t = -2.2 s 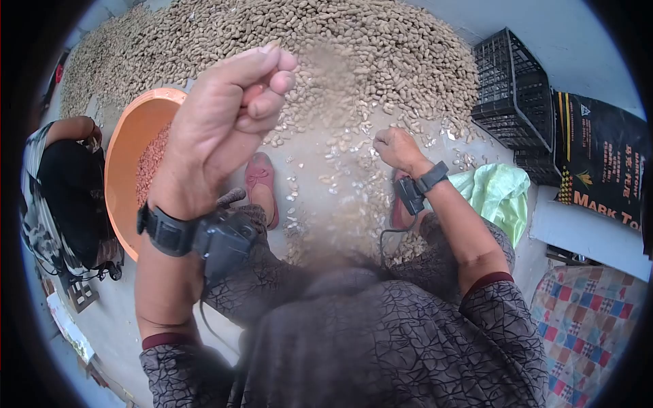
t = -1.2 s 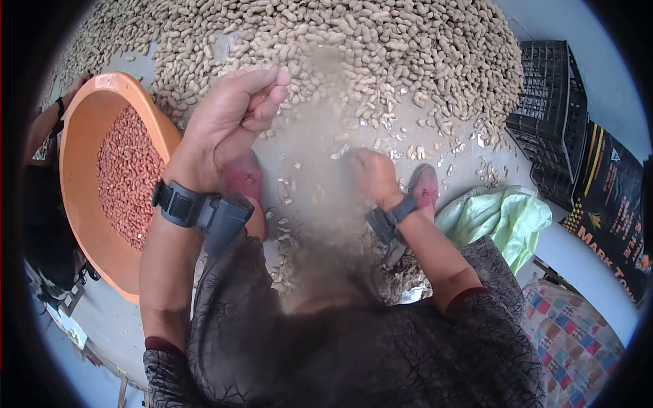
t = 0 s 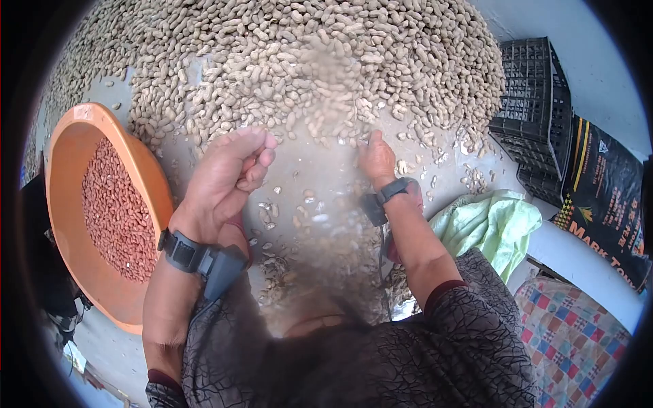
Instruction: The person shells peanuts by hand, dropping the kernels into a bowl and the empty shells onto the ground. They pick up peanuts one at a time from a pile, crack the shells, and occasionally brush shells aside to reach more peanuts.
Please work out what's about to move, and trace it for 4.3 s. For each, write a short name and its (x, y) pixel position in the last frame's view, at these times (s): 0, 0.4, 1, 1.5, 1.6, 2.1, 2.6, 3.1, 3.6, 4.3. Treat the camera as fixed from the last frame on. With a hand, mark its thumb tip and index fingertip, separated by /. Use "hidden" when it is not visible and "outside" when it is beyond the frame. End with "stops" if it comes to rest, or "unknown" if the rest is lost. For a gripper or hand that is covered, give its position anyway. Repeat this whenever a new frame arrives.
handful of unshelled peanuts: hidden hidden hidden (373, 161) (372, 170) (365, 162) (360, 154) (354, 147) (350, 151) hidden
left hand: (261, 132)/(270, 144) (255, 131)/(265, 143) (260, 132)/(271, 146) (259, 134)/(270, 148) (266, 137)/(277, 150) (299, 168)/(304, 183) (271, 153)/(280, 167) (266, 152)/(274, 165) (262, 152)/(271, 165) (255, 150)/(264, 162)
right hand: (360, 144)/(371, 138) (369, 138)/(374, 134) (358, 153)/(368, 154) (371, 149)/(361, 155) (375, 155)/(361, 162) (322, 148)/(313, 161) (340, 132)/(349, 132) (355, 131)/(351, 134) (344, 135)/(344, 140) (351, 128)/(356, 127)

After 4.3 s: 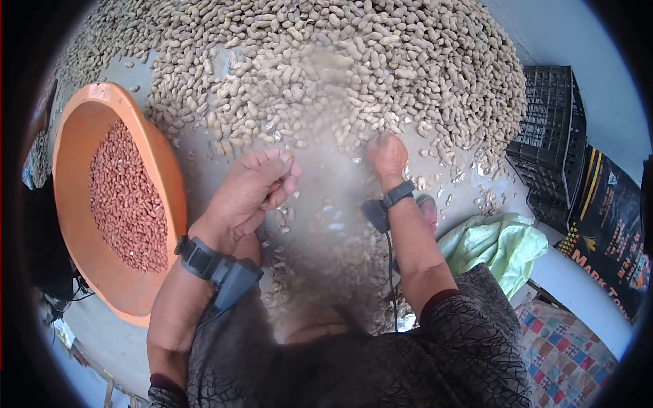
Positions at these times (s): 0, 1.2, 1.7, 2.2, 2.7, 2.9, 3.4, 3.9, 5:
peanut in shell: hidden hidden (576, 401) (561, 405) outside outside (548, 400) (545, 388) outside

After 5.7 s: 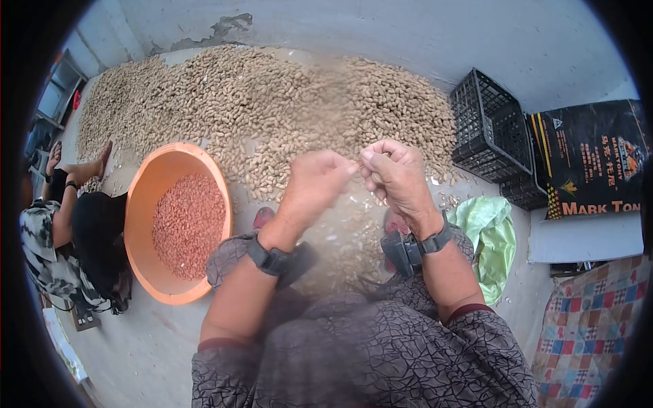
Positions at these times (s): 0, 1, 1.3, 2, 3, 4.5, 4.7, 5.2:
peanut in shell: (365, 155) (363, 162) (369, 163) (360, 165) (357, 165) stops
left hand: (353, 165)/(353, 172) (356, 158)/(367, 167) (355, 158)/(373, 167) (358, 167)/(366, 172) (351, 167)/(361, 170) (355, 163)/(362, 168) (356, 165)/(362, 169) (352, 163)/(360, 162)
right hand: (367, 153)/(363, 157) (375, 166)/(367, 158) (375, 163)/(367, 161) (367, 163)/(365, 170) (363, 163)/(364, 173) (370, 171)/(365, 166) (369, 169)/(364, 165) (366, 167)/(363, 164)

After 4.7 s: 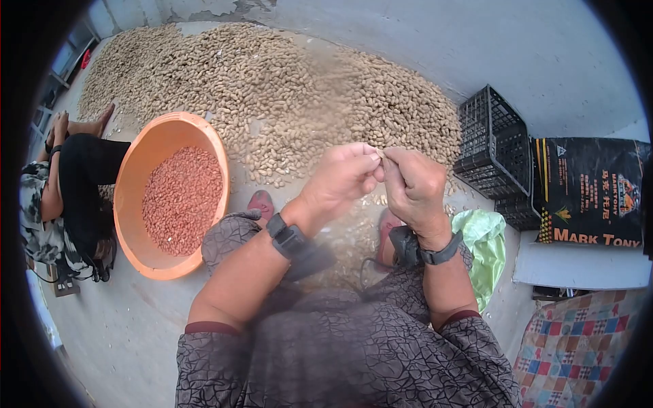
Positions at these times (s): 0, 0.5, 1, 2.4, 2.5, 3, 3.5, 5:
peanut in shell: (380, 153) (379, 153) (376, 155) (377, 150) (376, 150) (367, 159) (368, 159) hidden
left hand: (377, 157)/(382, 162) (374, 155)/(380, 155) (374, 159)/(378, 162) (373, 156)/(377, 161) (374, 156)/(377, 161) (371, 164)/(369, 170) (363, 160)/(368, 164) (354, 154)/(360, 145)
right hand: (390, 163)/(387, 158) (388, 161)/(386, 158) (385, 163)/(382, 156) (386, 157)/(380, 152) (386, 157)/(380, 152) (379, 167)/(373, 161) (378, 165)/(374, 159) (384, 153)/(369, 163)

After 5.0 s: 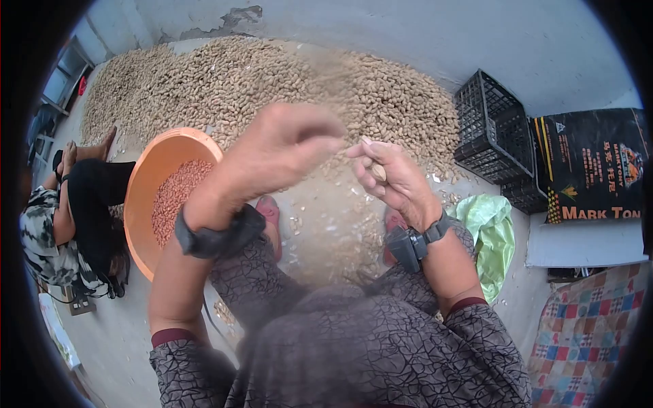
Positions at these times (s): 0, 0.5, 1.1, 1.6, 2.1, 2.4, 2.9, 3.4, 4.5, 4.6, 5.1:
handful of unshelled peanuts: (377, 171) (392, 180) hidden hidden hidden hidden hidden hidden hidden hidden hidden
peanut in shell: hidden hidden (375, 144) (384, 147) (385, 141) (389, 148) (384, 154) (381, 148) (370, 149) (373, 149) hidden
left hand: (330, 145)/(336, 136) (393, 161)/(393, 153) (377, 139)/(392, 137) (379, 146)/(396, 146) (380, 138)/(400, 145) (392, 153)/(404, 146) (393, 160)/(403, 153) (375, 149)/(393, 149) (358, 135)/(372, 133) (361, 135)/(374, 139) (360, 137)/(377, 160)
right hand: (367, 143)/(354, 154) (391, 141)/(380, 148) (378, 148)/(370, 142) (378, 153)/(366, 153) (380, 143)/(371, 147) (380, 153)/(375, 152) (380, 149)/(374, 156) (367, 156)/(378, 161) (381, 144)/(376, 143) (385, 142)/(380, 142) (367, 163)/(372, 160)

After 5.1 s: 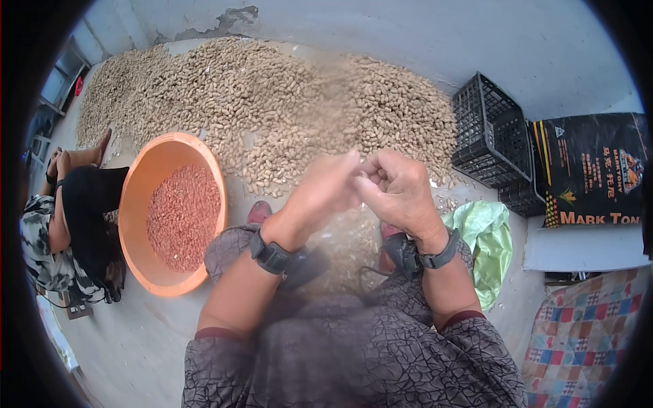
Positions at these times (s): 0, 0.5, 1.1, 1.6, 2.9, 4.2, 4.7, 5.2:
left hand: (355, 151)/(373, 174) (349, 149)/(367, 164) (369, 175)/(378, 172) (366, 164)/(372, 163) (383, 183)/(397, 165) (381, 239)/(377, 238) (384, 229)/(400, 223) (359, 225)/(384, 206)
right hand: (362, 178)/(368, 175) (369, 172)/(372, 175) (383, 165)/(368, 171) (386, 152)/(371, 162) (373, 177)/(362, 172) (385, 216)/(362, 239) (369, 219)/(354, 210) (362, 216)/(340, 211)

